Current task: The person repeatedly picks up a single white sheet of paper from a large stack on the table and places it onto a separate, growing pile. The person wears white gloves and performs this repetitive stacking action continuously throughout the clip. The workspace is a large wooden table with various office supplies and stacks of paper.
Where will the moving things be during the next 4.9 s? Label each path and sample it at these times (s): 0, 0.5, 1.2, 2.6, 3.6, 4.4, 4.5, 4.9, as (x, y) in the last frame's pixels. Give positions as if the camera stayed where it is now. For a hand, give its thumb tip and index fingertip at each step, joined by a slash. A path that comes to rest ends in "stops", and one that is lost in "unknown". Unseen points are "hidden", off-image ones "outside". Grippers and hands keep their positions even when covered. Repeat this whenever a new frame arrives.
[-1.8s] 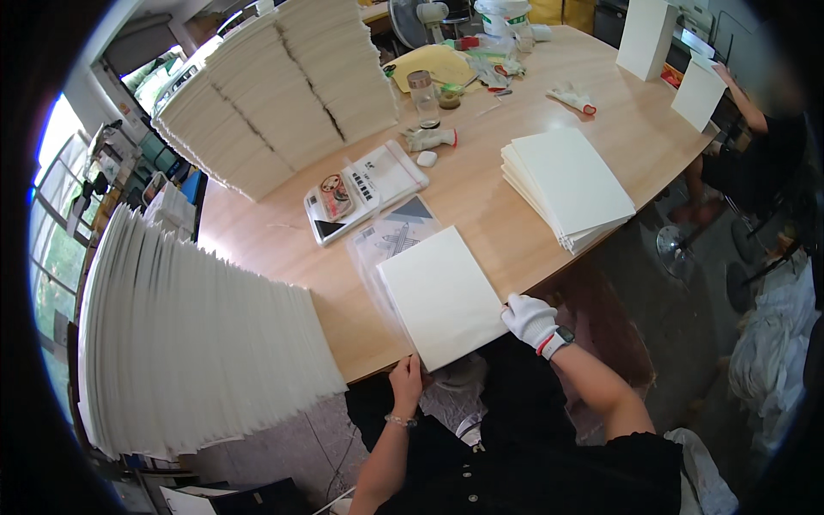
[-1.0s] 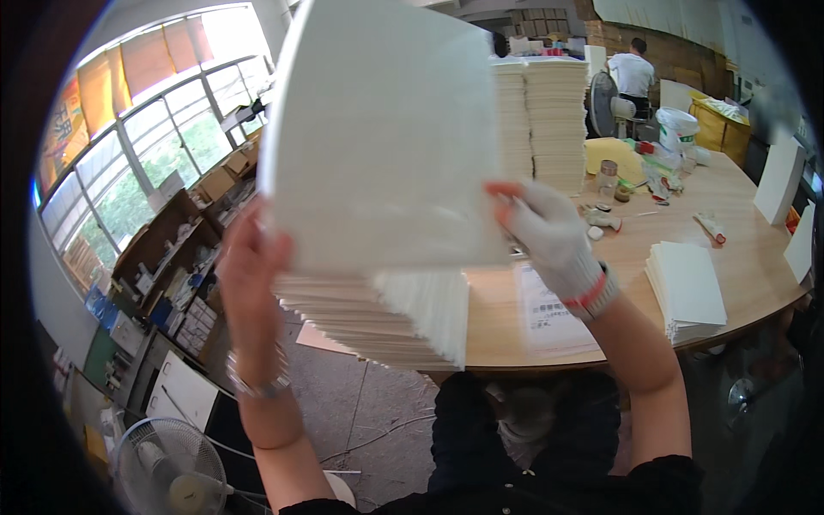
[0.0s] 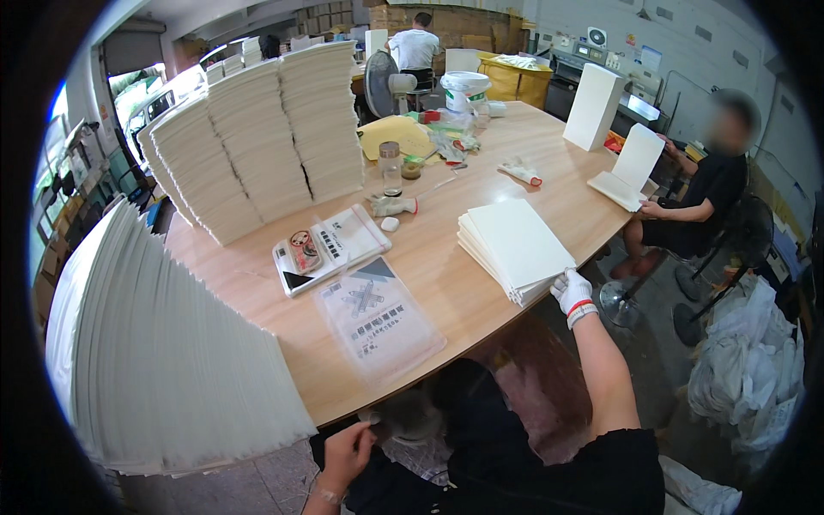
white paper sheaf: (521, 241) (526, 244) (452, 366) (403, 340) (402, 347) hidden hidden (68, 309)
printed clear plastic sleeve: (377, 319) (374, 318) (367, 313) (404, 344) (403, 347) hidden hidden (68, 309)
left hand: (366, 434)/(365, 426) (380, 366)/(378, 360) (366, 348)/(365, 347) (399, 418)/(414, 414) (381, 399)/(380, 409) unknown
right hand: (565, 268)/(563, 270) (575, 273)/(572, 263) (516, 370)/(507, 363) (407, 423)/(409, 418) (459, 356)/(468, 357) (134, 310)/(124, 285) (74, 314)/(84, 321) (292, 347)/(279, 358)

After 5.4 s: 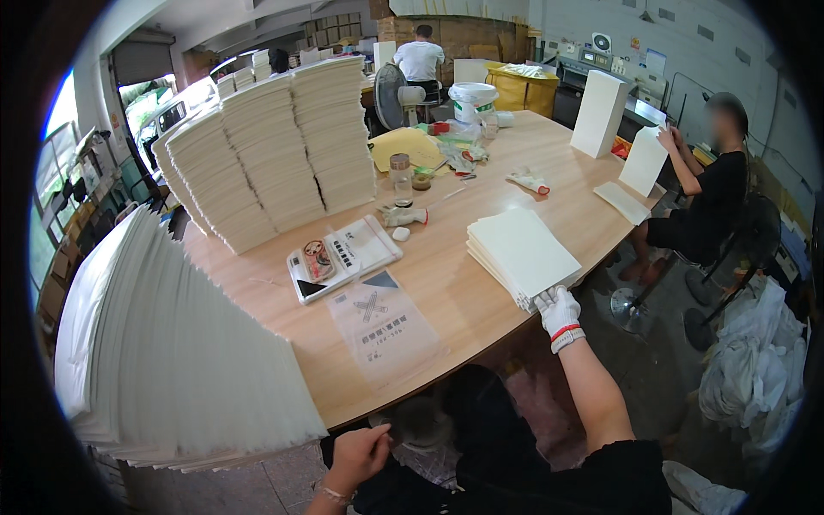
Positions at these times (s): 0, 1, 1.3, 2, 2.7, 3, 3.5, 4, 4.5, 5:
white paper sheaf: (528, 250) (471, 382) (457, 375) (445, 390) (411, 352) (413, 353) (412, 355) (394, 339) (115, 278) (124, 282)
printed clear plastic sleeve: (384, 328) (378, 324) (380, 321) (418, 356) (412, 355) (416, 358) (412, 355) (394, 339) (114, 278) (124, 283)
left hand: (382, 437)/(383, 429) (379, 360)/(376, 359) (373, 360)/(371, 360) (446, 405)/(448, 396) (404, 425)/(420, 421) (398, 431)/(398, 423) (396, 409)/(391, 415) (382, 400)/(368, 387) unknown
right hand: (558, 285)/(554, 284) (536, 375)/(526, 363) (512, 390)/(506, 382) (480, 424)/(473, 416) (429, 424)/(431, 422) (553, 376)/(556, 379) (467, 371)/(473, 372) (446, 378)/(437, 366) (107, 303)/(121, 324) (116, 308)/(123, 318)

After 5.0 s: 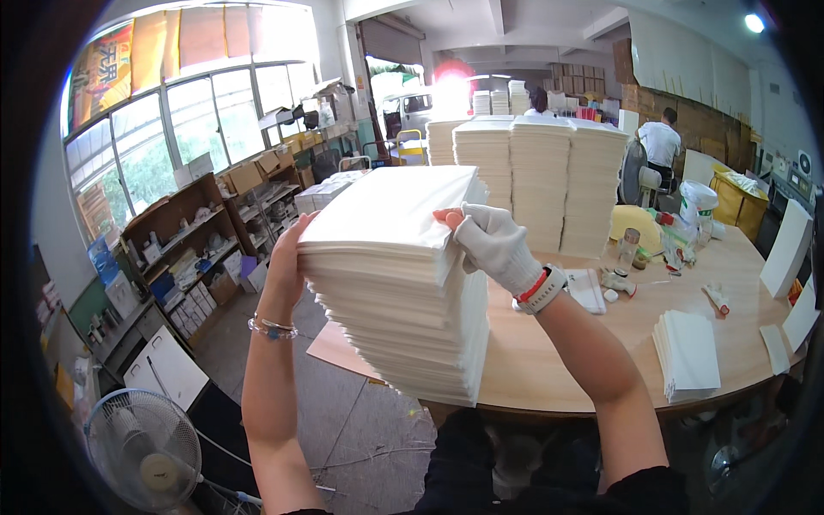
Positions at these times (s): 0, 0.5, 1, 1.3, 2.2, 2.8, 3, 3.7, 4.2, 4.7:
white paper sheaf: (390, 206) (370, 215) (343, 228) (329, 227) (375, 164) hidden hidden hidden hidden hidden
printed clear plastic sleeve: (390, 206) (370, 215) (343, 228) (329, 227) (375, 164) hidden hidden hidden hidden hidden
tall stack of sleeved paper: (402, 294) (402, 294) (402, 275) (390, 273) (397, 225) (413, 199) (416, 193) (429, 192) (434, 203) (427, 183)
left hand: (302, 214)/(324, 214) (363, 383)/(380, 385) (405, 380)/(428, 372) (400, 378)/(420, 370) (401, 309)/(417, 306) (409, 264)/(418, 271) (412, 254)/(421, 263) (424, 241)/(435, 249) (436, 238)/(447, 244) (454, 267)/(445, 259)
right hand: (457, 215)/(444, 224) (485, 398)/(491, 380) (463, 412)/(474, 388) (460, 405)/(471, 380) (462, 349)/(469, 329) (465, 349)/(469, 339) (463, 351)/(468, 340) (470, 343)/(468, 329) (465, 349)/(465, 338) (460, 345)/(460, 340)

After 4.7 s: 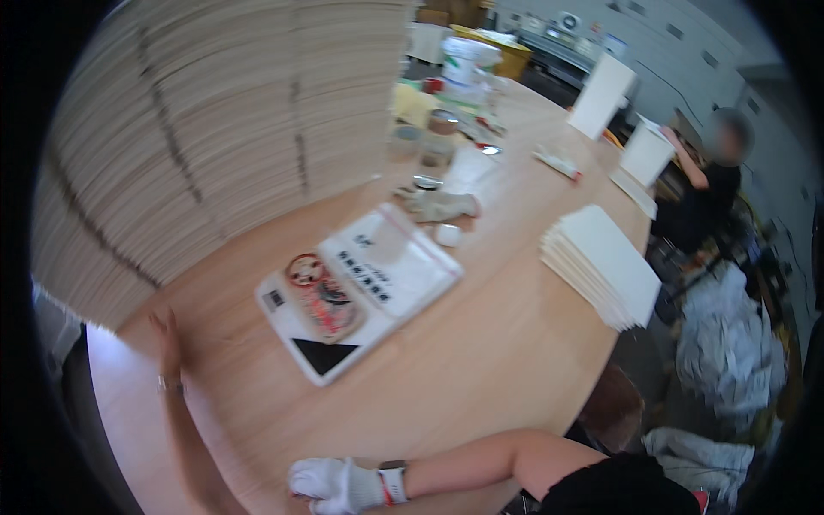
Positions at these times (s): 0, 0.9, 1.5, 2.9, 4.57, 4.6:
bundle of printed plastic sleeves: (367, 287) (367, 287) (373, 269) (382, 275) (505, 393) (519, 381)
left hand: (171, 322)/(154, 312) (429, 308)/(422, 292) (406, 288)/(393, 278) (396, 301)/(385, 280) (407, 400)/(376, 351) (417, 420)/(378, 373)
right hand: (310, 507)/(298, 493) (468, 288)/(468, 292) (452, 261)/(451, 259) (422, 260)/(416, 245) (638, 359)/(633, 348) (617, 392)/(612, 382)

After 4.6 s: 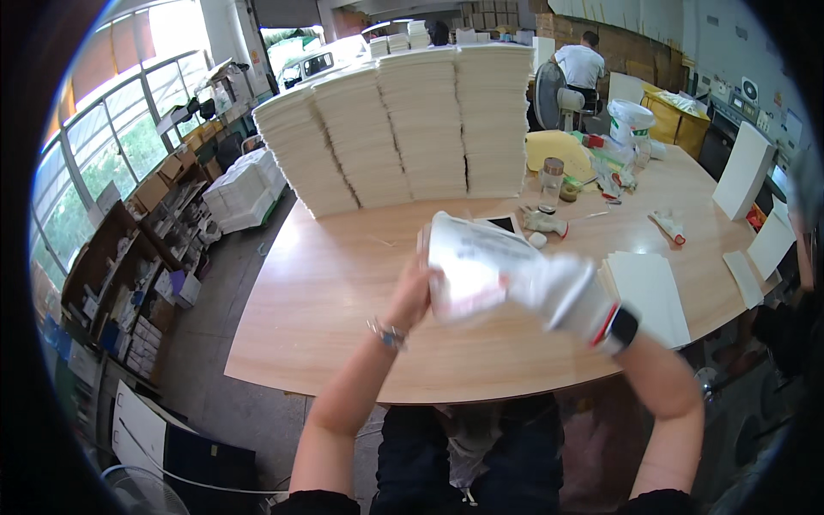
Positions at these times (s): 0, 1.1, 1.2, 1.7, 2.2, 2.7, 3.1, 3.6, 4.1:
bundle of printed plastic sleeves: (479, 264) (493, 338) (491, 340) (465, 338) stops
white paper sheaf: (651, 294) (653, 303) (654, 303) (651, 301) (664, 292) (529, 440) (527, 423) (527, 416) (519, 424)
printed clear plastic sleeve: hidden (485, 333) (484, 335) (483, 334) (483, 334) (481, 332) (480, 327) (481, 326) (499, 354)
left hand: (438, 270)/(439, 252) (465, 390)/(466, 374) (462, 399)/(464, 383) (442, 430)/(445, 419) (459, 376)/(461, 368) (463, 368)/(465, 359) (458, 361)/(460, 351) (464, 372)/(462, 363) (509, 422)/(509, 406)
right hand: (510, 282)/(508, 274) (657, 355)/(654, 354) (656, 351)/(653, 352) (660, 344)/(656, 347) (670, 328)/(671, 328) (587, 458)/(578, 441) (578, 451)/(568, 442) (555, 459)/(551, 457) (526, 477)/(520, 475)

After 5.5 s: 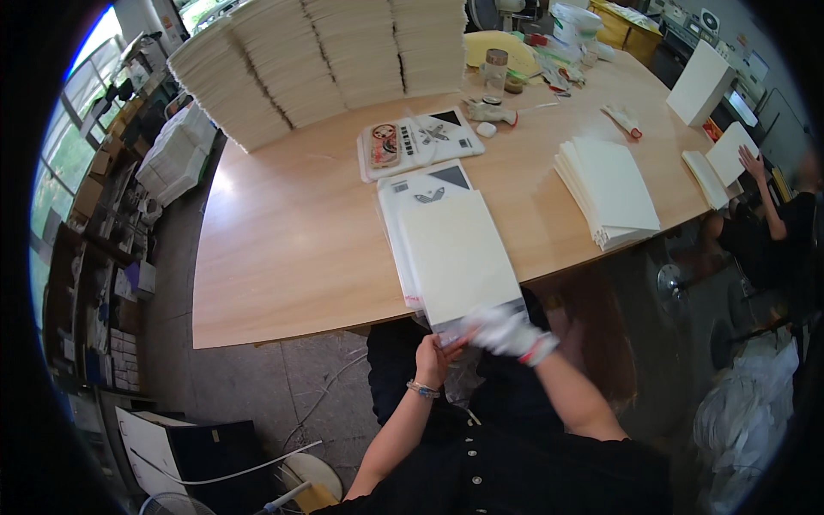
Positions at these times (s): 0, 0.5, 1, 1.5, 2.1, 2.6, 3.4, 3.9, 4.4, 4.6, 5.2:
white paper sheaf: (460, 256) (458, 256) (460, 258) (455, 265) (322, 273) (317, 278) (308, 283) stops
printed clear plastic sleeve: (461, 263) (461, 266) (461, 264) (455, 266) (322, 273) (317, 278) (308, 283) stops
white paper sheaf: (615, 185) (615, 185) (615, 185) (615, 185) (615, 185) (615, 185) (626, 183) (506, 324) (509, 307) (504, 318) (466, 251)
printed clear plastic sleeve: hidden hidden hidden hidden (445, 231) (445, 231) (445, 231) (439, 225) (444, 228) (451, 242) (468, 258)
left hand: (432, 336)/(442, 342) (422, 348)/(424, 333) (433, 345)/(430, 342) (412, 322)/(423, 328) (295, 320)/(277, 309) (322, 311)/(301, 295) (431, 277)/(430, 273) (415, 269)/(411, 258) (442, 289)/(431, 272) (480, 300)/(472, 283) (485, 330)/(485, 324)
right hand: (486, 321)/(491, 320) (533, 314)/(532, 297) (525, 308)/(526, 306) (517, 290)/(523, 299) (358, 310)/(360, 313) (618, 251)/(615, 252) (659, 225)/(661, 216) (578, 327)/(571, 312) (570, 341)/(564, 329) (563, 353)/(556, 343) (515, 299)/(507, 296)

